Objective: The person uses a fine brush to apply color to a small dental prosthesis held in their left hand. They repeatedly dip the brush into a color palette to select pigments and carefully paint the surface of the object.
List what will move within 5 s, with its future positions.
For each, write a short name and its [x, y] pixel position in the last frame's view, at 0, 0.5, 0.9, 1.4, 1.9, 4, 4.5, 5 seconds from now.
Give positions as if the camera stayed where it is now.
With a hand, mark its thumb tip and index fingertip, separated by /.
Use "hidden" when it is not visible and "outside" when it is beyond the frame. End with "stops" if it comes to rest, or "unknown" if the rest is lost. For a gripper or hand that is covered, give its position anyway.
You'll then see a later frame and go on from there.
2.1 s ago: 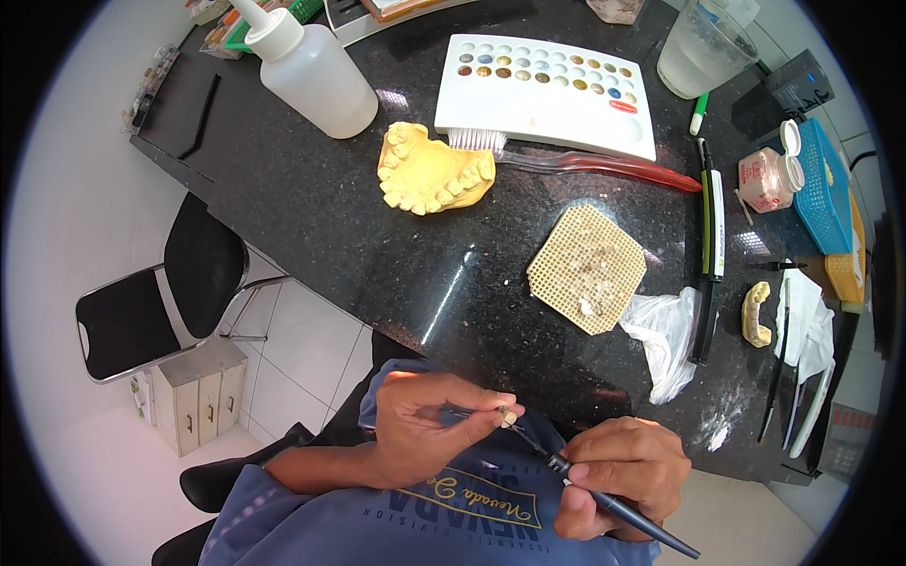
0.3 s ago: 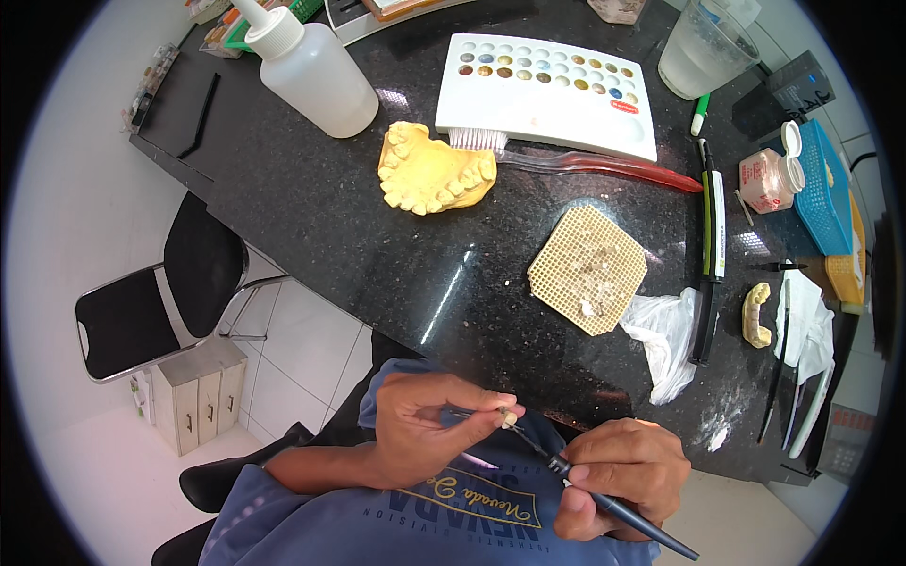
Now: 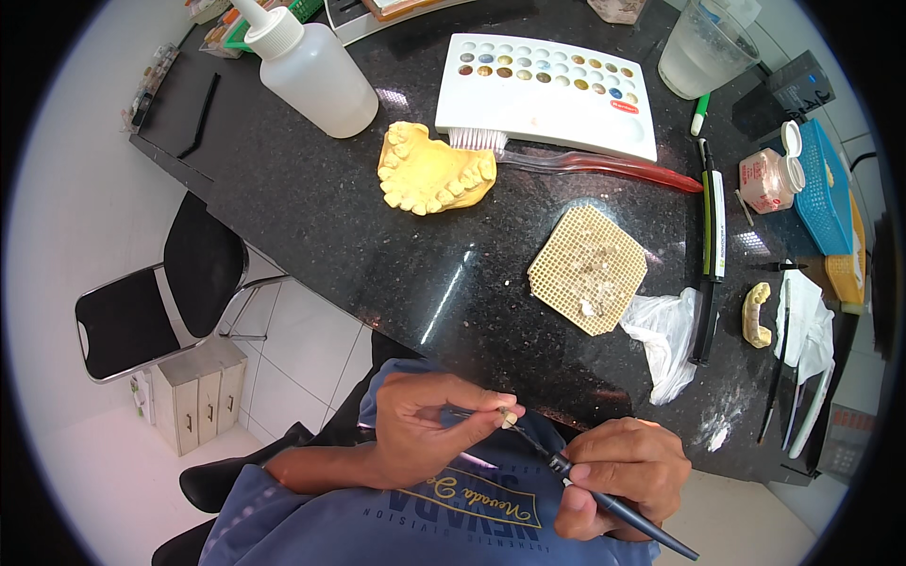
dark blue fine paintbrush: [604, 501] [605, 498] [614, 498] [588, 499] [588, 499] [631, 23] [608, 23] [606, 22]
small dental prosthesis on metal holder: [508, 419] [509, 419] [495, 411] [490, 408] [495, 410] [457, 420] hidden hidden
left hand: [498, 418]/[505, 400] [498, 418]/[505, 400] [504, 414]/[507, 408] [495, 415]/[508, 408] [497, 418]/[509, 407] [460, 409]/[472, 395] [451, 418]/[464, 401] [448, 417]/[464, 401]
right hand: [553, 484]/[580, 469] [558, 484]/[585, 466] [568, 485]/[592, 468] [535, 478]/[558, 465] [534, 478]/[560, 463] [566, 41]/[570, 44] [537, 51]/[545, 55] [536, 53]/[540, 55]

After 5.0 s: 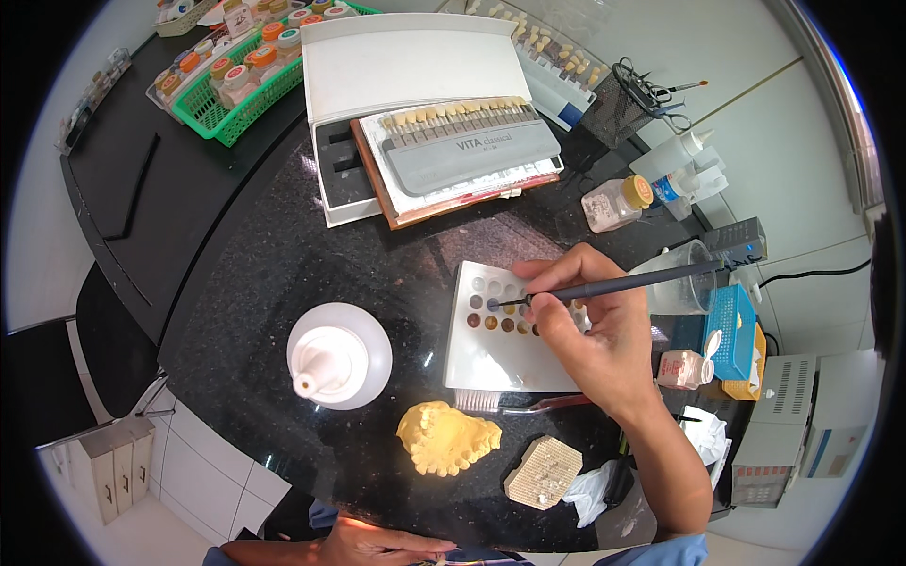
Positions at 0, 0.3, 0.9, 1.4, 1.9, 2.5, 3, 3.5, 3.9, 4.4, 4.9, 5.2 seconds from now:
dark blue fine paintbrush: [612, 284] [616, 272] [603, 254] [602, 249] [696, 324] [627, 558] [595, 550] [592, 553] stops
small dental prosthesis on metal holder: hidden hidden hidden hidden hidden [478, 544] [493, 555] stops
left hand: [432, 555]/[442, 544] [435, 556]/[442, 546] [436, 559]/[446, 547] [438, 561]/[448, 547] [438, 553]/[450, 543] [472, 559]/[483, 541] [472, 560]/[493, 544] stops
right hand: [539, 301]/[540, 298] [548, 293]/[549, 288] [541, 290]/[544, 285] [542, 287]/[543, 284] [641, 334]/[636, 335] [599, 560]/[605, 543] [555, 552]/[562, 540] [552, 556]/[561, 543] stops

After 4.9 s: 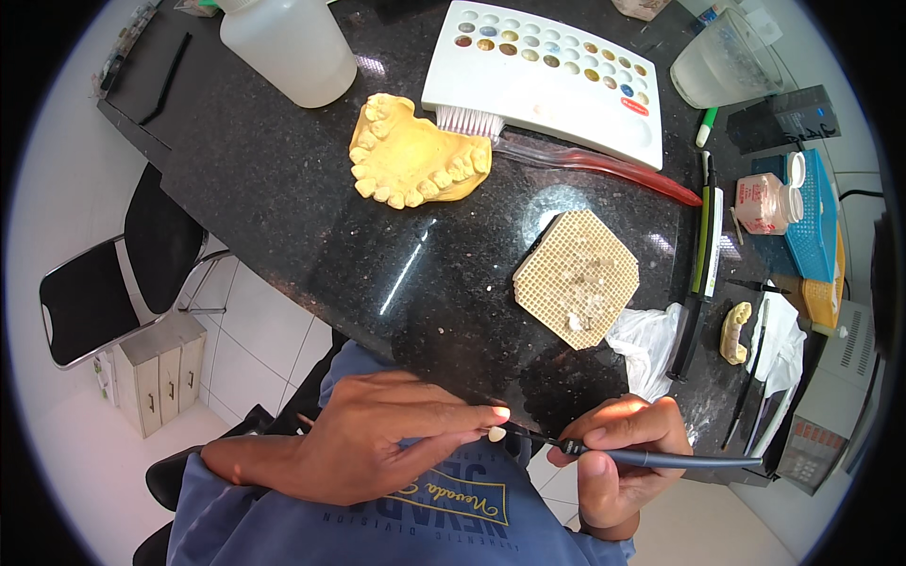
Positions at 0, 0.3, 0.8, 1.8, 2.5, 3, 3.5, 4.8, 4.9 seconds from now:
dark blue fine paintbrush: [637, 458] [637, 458] [635, 460] [635, 461] [632, 464] [645, 463] [605, 537] [586, 519] [586, 519]
small dental prosthesis on metal holder: [495, 433] [497, 434] [498, 434] [499, 434] [500, 434] [501, 433] [479, 425] [487, 430] [487, 430]
right hand: [574, 457]/[602, 433] [575, 448]/[594, 434] [572, 449]/[593, 432] [564, 450]/[587, 431] [555, 455]/[584, 435] [574, 456]/[600, 435] [534, 523]/[550, 506] [530, 493]/[552, 485] [527, 493]/[550, 485]

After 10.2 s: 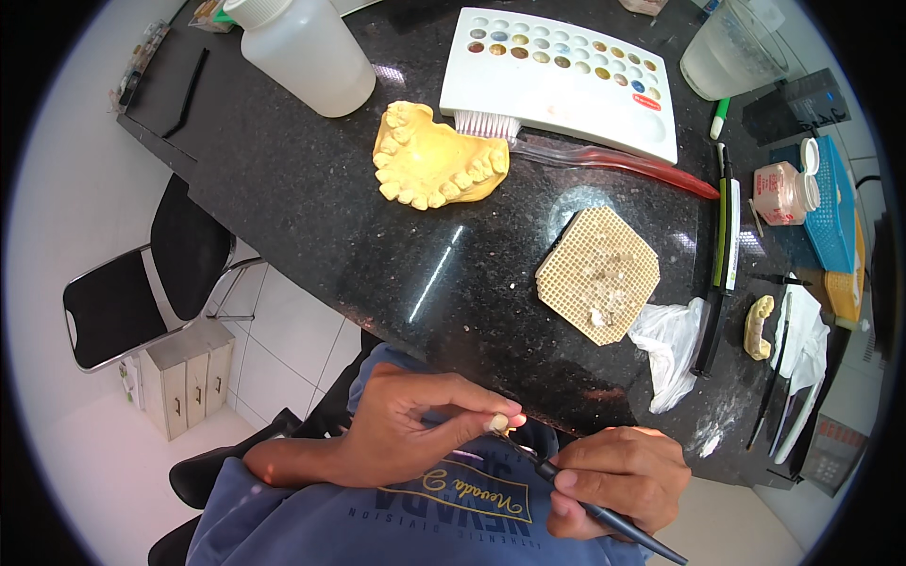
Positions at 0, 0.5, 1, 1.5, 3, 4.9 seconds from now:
dark blue fine paintbrush: [597, 511] [597, 512] [611, 512] [654, 487] [593, 511] [805, 439]
small dental prosthesis on metal holder: [498, 423] [499, 423] [489, 423] [470, 412] [489, 412] [640, 458]
left hand: [495, 420]/[510, 406] [497, 419]/[505, 412] [495, 420]/[509, 409] [489, 414]/[505, 405] [494, 408]/[511, 397] [692, 476]/[712, 462]
right hand: [536, 485]/[564, 476] [535, 488]/[565, 477] [552, 491]/[576, 479] [622, 474]/[627, 445] [532, 482]/[556, 478] [802, 374]/[796, 363]

